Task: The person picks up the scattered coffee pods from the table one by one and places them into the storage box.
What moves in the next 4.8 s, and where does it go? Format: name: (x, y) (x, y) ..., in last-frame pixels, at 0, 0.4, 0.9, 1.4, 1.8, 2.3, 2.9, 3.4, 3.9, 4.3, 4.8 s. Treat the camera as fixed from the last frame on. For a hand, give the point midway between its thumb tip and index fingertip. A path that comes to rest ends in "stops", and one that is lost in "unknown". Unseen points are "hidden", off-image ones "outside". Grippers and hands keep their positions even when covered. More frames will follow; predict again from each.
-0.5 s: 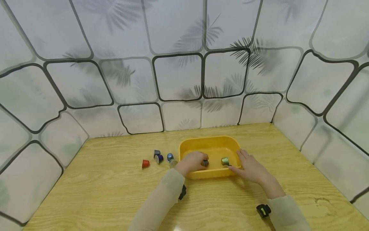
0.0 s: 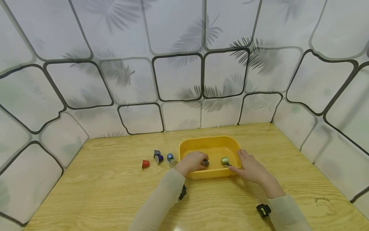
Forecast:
left hand: (207, 165) (207, 165) (207, 160) (203, 153) (191, 152) (170, 153) (151, 157) (147, 160) (146, 162) (146, 164) (146, 167)

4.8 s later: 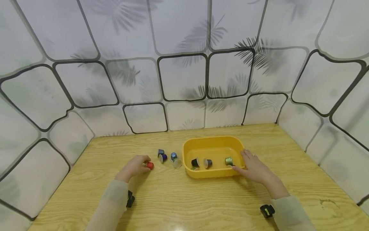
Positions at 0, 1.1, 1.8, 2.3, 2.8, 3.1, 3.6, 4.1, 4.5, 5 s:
red coffee pod: (150, 166) (149, 164) (155, 161) (162, 158) (170, 156) (175, 154) (182, 150) (188, 149) (191, 149) (195, 150)
left hand: (151, 165) (151, 164) (156, 160) (163, 158) (171, 157) (176, 153) (184, 150) (189, 149) (193, 150) (196, 151)

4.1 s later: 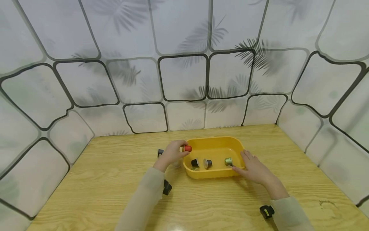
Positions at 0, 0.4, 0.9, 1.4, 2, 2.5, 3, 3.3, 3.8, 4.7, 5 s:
red coffee pod: (188, 149) (191, 149) (195, 150) (197, 151) (198, 154) (197, 156) stops
left hand: (189, 149) (193, 150) (196, 152) (196, 152) (197, 155) (197, 157) (196, 157) (196, 158) (196, 157) (198, 154) (199, 147)

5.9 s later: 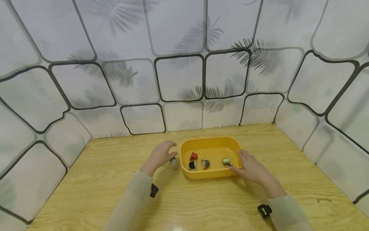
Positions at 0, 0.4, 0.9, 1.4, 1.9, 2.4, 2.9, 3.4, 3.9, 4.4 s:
olive coffee pod: (174, 164) (174, 164) (174, 164) (174, 164) (174, 164) (174, 163) (174, 162) (171, 156) (172, 151) (182, 148)
left hand: (177, 149) (174, 152) (175, 158) (176, 161) (176, 163) (177, 164) (176, 163) (173, 156) (174, 149) (184, 147)

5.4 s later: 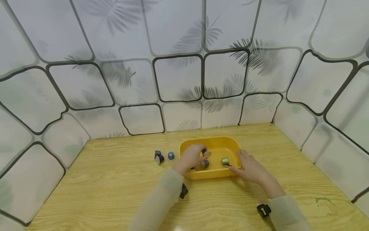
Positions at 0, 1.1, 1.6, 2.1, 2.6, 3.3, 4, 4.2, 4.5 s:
olive coffee pod: (206, 153) (215, 161) (215, 162) stops
left hand: (208, 153) (216, 162) (216, 163) (215, 163) (213, 165) (213, 167) (215, 163) (216, 162) (215, 158)

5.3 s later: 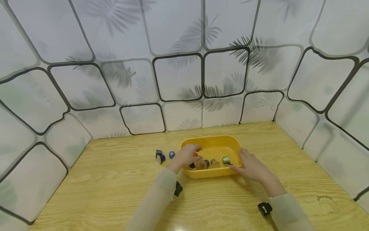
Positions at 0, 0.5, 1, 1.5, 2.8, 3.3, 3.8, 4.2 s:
left hand: (202, 153) (190, 153) (179, 152) (170, 154) (166, 161) stops

